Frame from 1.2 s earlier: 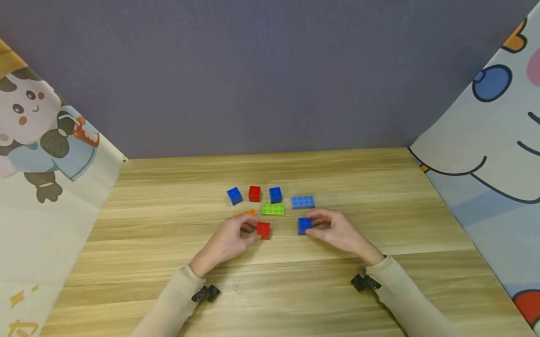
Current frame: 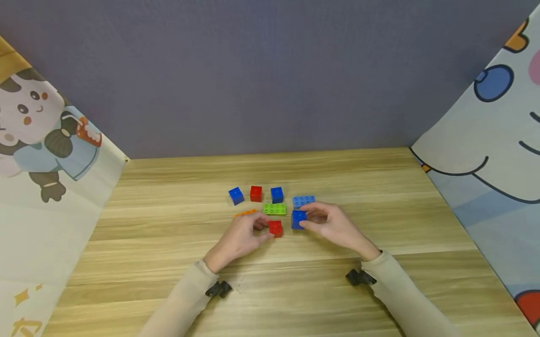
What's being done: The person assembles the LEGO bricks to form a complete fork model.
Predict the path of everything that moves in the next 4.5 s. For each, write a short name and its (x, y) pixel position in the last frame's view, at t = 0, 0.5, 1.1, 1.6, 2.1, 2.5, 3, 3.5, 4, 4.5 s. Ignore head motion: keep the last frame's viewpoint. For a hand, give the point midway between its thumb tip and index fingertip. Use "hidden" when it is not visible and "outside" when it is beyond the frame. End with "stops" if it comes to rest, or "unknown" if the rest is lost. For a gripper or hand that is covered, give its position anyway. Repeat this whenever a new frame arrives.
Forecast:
dark blue square LEGO brick: (299, 219) (291, 217) (282, 221) (279, 223) stops
right hand: (302, 219) (294, 216) (284, 220) (282, 222) stops

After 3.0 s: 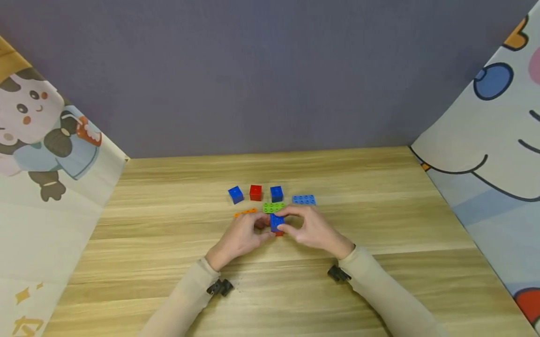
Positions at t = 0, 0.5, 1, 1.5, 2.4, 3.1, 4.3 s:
left hand: (276, 230) (276, 227) (275, 222) (275, 223) (274, 223) (270, 220) (237, 197)

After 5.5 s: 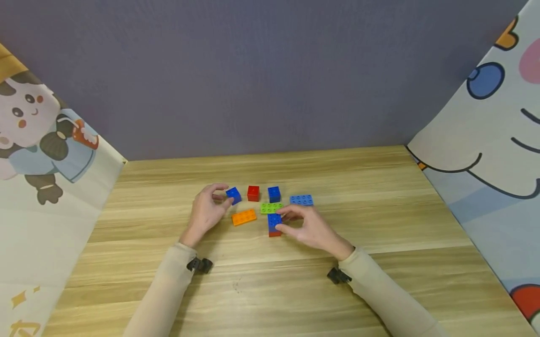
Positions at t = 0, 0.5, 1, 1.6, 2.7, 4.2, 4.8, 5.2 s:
red square LEGO brick: (275, 234) (275, 234) (275, 234) (277, 230) (309, 217) (315, 216) (321, 216) (321, 216)
dark blue square LEGO brick: (275, 223) (275, 223) (275, 223) (279, 218) (312, 205) (317, 205) stops
left hand: (231, 194) (236, 201) (242, 214) (243, 220) stops

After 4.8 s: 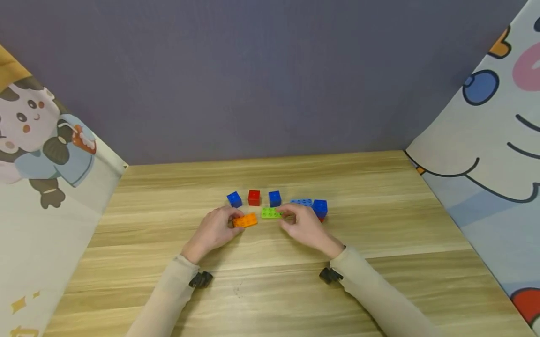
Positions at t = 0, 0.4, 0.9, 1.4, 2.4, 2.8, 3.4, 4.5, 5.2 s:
flat orange LEGO brick: (245, 221) (246, 221) (254, 231) (257, 233) (257, 232) (257, 232) (257, 232) (262, 230) (262, 230)
flat lime green LEGO brick: (272, 213) (273, 213) (271, 213) (271, 213) (281, 222) (280, 230) stops
left hand: (245, 225) (247, 225) (254, 234) (257, 236) (257, 235) (257, 236) (259, 236) (271, 234) (271, 233)
right hand: (279, 218) (280, 215) (279, 216) (279, 216) (289, 224) (289, 230) (289, 231) stops

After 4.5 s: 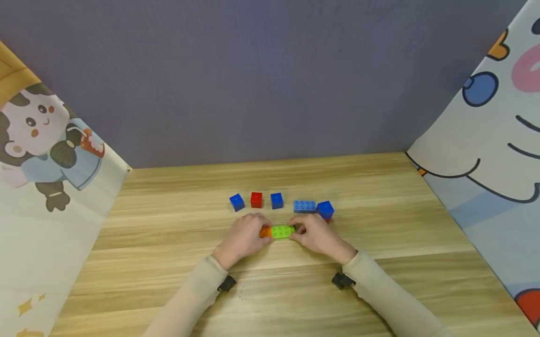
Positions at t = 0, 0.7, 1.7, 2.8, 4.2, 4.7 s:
dark blue square LEGO brick: (277, 200) (277, 200) (277, 201) (278, 212) (290, 227) (290, 228)
right hand: (291, 234) (288, 232) (278, 199) (280, 211) (292, 227) (292, 229)

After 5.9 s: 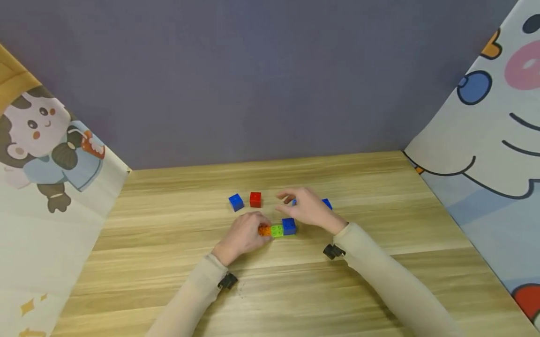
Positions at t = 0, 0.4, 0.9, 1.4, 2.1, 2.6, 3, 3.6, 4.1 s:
red square LEGO brick: (256, 199) (256, 199) (256, 199) (256, 199) (259, 199) (267, 200) (272, 211) (273, 224) (273, 227)
right hand: (277, 203) (268, 195) (261, 196) (259, 198) (261, 198) (269, 199) (274, 211) (275, 226) (274, 230)

